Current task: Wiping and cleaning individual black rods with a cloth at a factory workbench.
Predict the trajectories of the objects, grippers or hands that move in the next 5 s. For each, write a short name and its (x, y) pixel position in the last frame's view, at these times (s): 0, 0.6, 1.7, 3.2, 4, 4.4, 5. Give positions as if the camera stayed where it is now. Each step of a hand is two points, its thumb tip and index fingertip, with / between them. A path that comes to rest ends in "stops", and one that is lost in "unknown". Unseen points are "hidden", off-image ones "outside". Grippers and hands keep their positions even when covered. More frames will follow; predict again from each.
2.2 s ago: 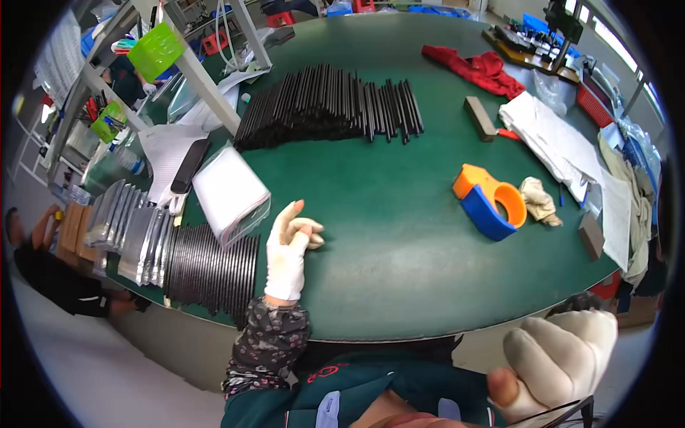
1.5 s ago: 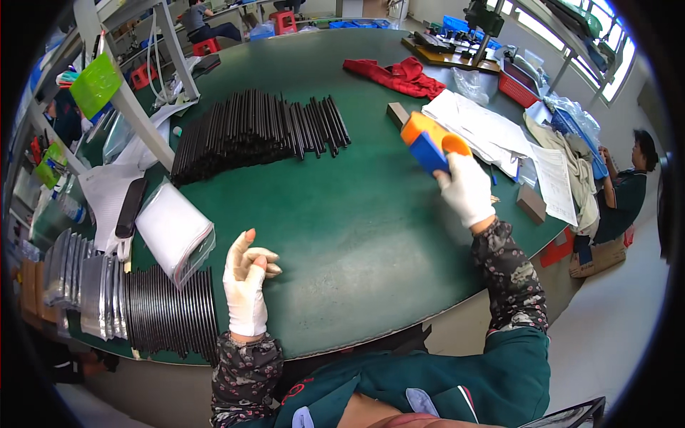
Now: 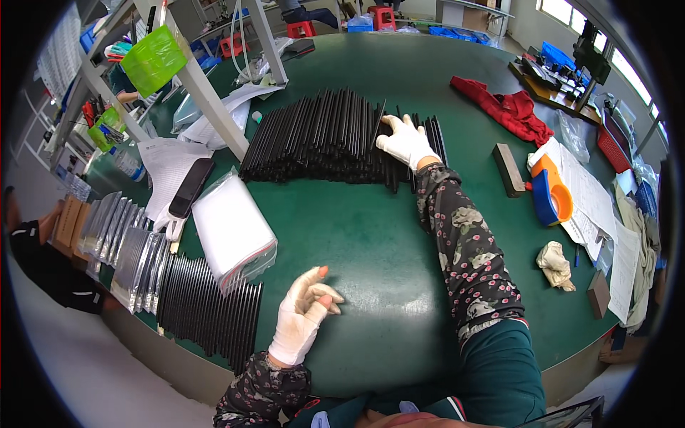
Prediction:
large bunch of black rods: (420, 144) (410, 153) (406, 153) (431, 149) (448, 197) (425, 319) (398, 384)
left hand: (330, 297)/(323, 267) (336, 299)/(330, 268) (342, 300)/(337, 268) (343, 301)/(338, 270) (350, 293)/(348, 263) (359, 284)/(360, 250) (397, 335)/(413, 292)
right hand: (379, 142)/(383, 121) (385, 138)/(394, 114) (389, 151)/(399, 124) (403, 155)/(429, 125) (436, 188)/(456, 152) (433, 274)/(457, 220) (428, 325)/(440, 283)

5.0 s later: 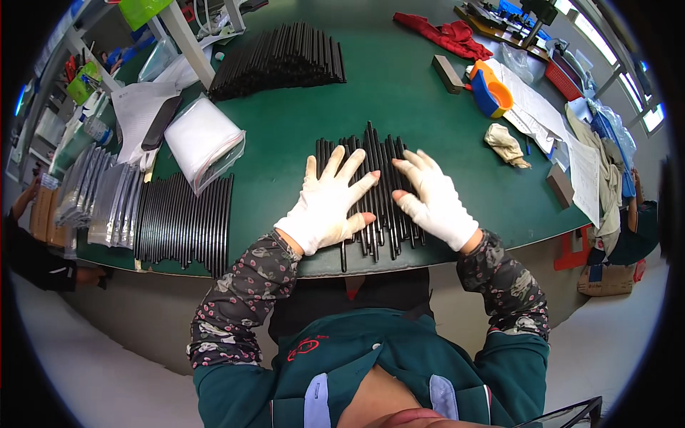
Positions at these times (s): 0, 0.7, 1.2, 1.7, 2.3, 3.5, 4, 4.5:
large bunch of black rods: (372, 195) (388, 196) (389, 196) (389, 203) (391, 208) (376, 211) (379, 208) (392, 205)
handful of black rods: hidden hidden hidden hidden hidden hidden (340, 56) (386, 57)
left hand: (368, 218)/(375, 171) (361, 238)/(380, 193) (404, 246)/(419, 198) (397, 157)/(398, 119) (348, 170)/(358, 130) (376, 234)/(372, 195) (375, 232)/(371, 193) (376, 233)/(375, 190)
right hand: (394, 198)/(398, 159) (426, 216)/(420, 163) (438, 212)/(432, 163) (426, 152)/(418, 128) (432, 161)/(430, 142) (288, 50)/(308, 31) (319, 61)/(328, 48) (361, 65)/(378, 46)

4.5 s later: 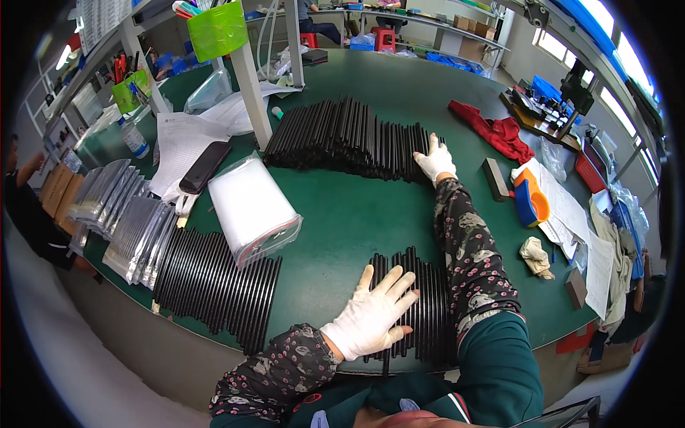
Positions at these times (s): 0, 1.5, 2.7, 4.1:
large bunch of black rods: (426, 308) (435, 309) (431, 308) (443, 300)
handful of black rods: (437, 148) (471, 205) (499, 279) (515, 304)
left hand: (406, 331)/(413, 292) (393, 325)/(409, 287) (386, 324)/(404, 282) (487, 336)/(507, 295)
right hand: (412, 153)/(430, 134) (485, 235)/(487, 205) (504, 304)/(514, 292) (524, 318)/(531, 301)

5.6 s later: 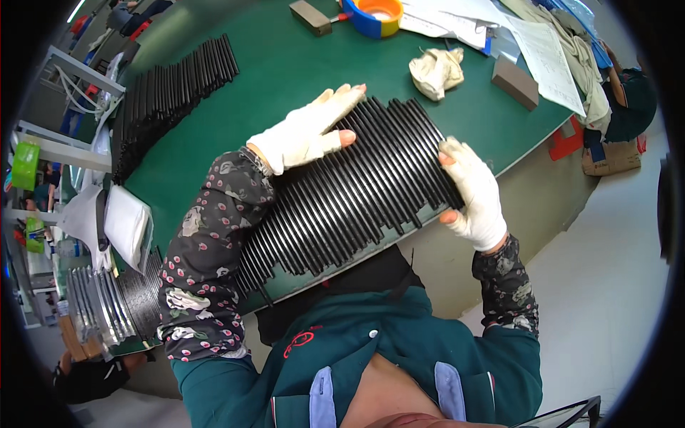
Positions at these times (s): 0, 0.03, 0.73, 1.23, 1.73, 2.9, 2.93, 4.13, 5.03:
crumpled off-white cloth: (436, 72) (436, 72) (436, 72) (436, 72) (436, 72) (426, 74) (427, 74) (253, 282) (203, 259)
large bunch of black rods: (337, 195) (338, 193) (346, 194) (332, 198) (327, 197) (336, 199) (338, 198) (266, 215) (278, 253)
small batch of black rods: hidden hidden hidden hidden hidden hidden hidden (249, 221) (272, 254)
left hand: (351, 140)/(352, 87) (353, 144)/(357, 88) (338, 126)/(332, 77) (272, 160)/(273, 111) (234, 169)/(229, 129) (288, 184)/(270, 138) (288, 175)/(272, 132) (310, 296)/(307, 282) (307, 298)/(307, 283)
right hand: (433, 225)/(442, 154) (435, 223)/(443, 151) (442, 310)/(429, 280) (379, 326)/(373, 293) (319, 356)/(305, 324) (434, 75)/(416, 56) (438, 75)/(419, 60) (279, 271)/(257, 259) (226, 245)/(205, 241)

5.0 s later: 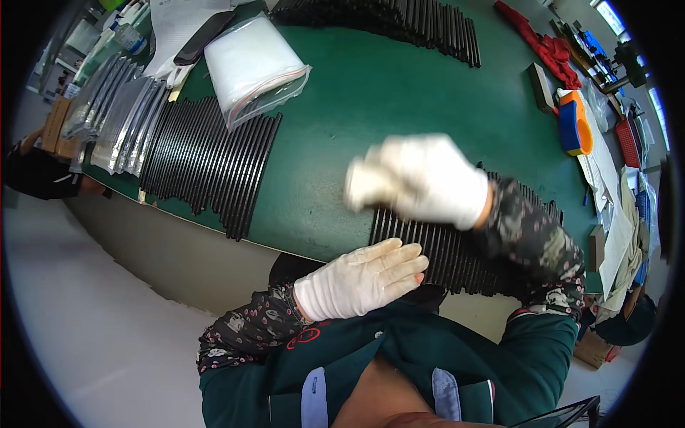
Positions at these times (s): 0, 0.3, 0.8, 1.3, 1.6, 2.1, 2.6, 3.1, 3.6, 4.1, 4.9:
crumpled off-white cloth: (369, 185) (391, 137) (384, 189) (456, 120) (384, 246) (374, 136) (344, 208) (363, 182) (379, 133) (340, 194) (395, 120)
large bunch of black rods: (455, 244) (460, 228) (466, 239) (465, 227) (474, 250) stops
small batch of black rods: (400, 227) (407, 203) (405, 225) (403, 197) (393, 183) (392, 205) (386, 191) (381, 211) (387, 200) (381, 223) (385, 192)
left hand: (400, 287)/(417, 276) (402, 285)/(411, 275) (404, 287)/(411, 276) (389, 303)/(429, 269) (385, 307)/(423, 282) (389, 298)/(419, 281) (393, 296)/(418, 281) (382, 295)/(406, 280) (383, 291)/(408, 278) (383, 294)/(407, 280) (379, 288)/(401, 277)
right hand: (377, 186)/(367, 165) (392, 157)/(382, 139) (391, 191)/(381, 170) (453, 127)/(455, 106) (385, 248)/(381, 227) (380, 148)/(377, 122) (355, 207)/(339, 182) (378, 187)/(355, 157) (381, 138)/(387, 128) (361, 202)/(333, 172) (404, 136)/(396, 112)

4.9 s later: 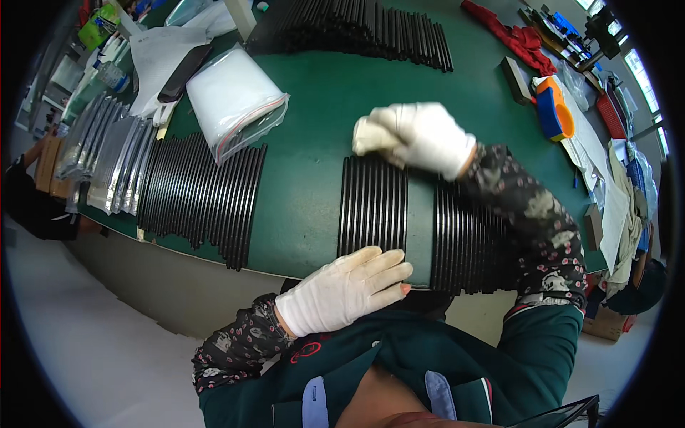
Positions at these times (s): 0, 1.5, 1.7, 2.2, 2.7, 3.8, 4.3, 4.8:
crumpled off-white cloth: (375, 137) (347, 141) (339, 248) (358, 141) (482, 112) (395, 210) (393, 182) (418, 131)
large bunch of black rods: (471, 241) (471, 241) (471, 241) (471, 241) (489, 235) (509, 250) stops
small batch of black rods: (374, 209) (354, 213) (353, 190) (357, 211) (353, 221) stops
small batch of black rods: hidden hidden hidden hidden (447, 210) (419, 240) (418, 227) (412, 208)
left hand: (381, 301)/(400, 288) (364, 310)/(395, 288) (360, 315)/(394, 287) (370, 300)/(393, 282) (440, 319)/(479, 277) (418, 319)/(455, 283) (414, 324)/(454, 286) (390, 326)/(427, 283)
right hand: (386, 151)/(375, 129) (360, 151)/(353, 133) (356, 232)/(338, 221) (358, 151)/(359, 136) (484, 113)/(481, 95) (404, 213)/(392, 192) (402, 182)/(390, 166) (424, 139)/(421, 114)

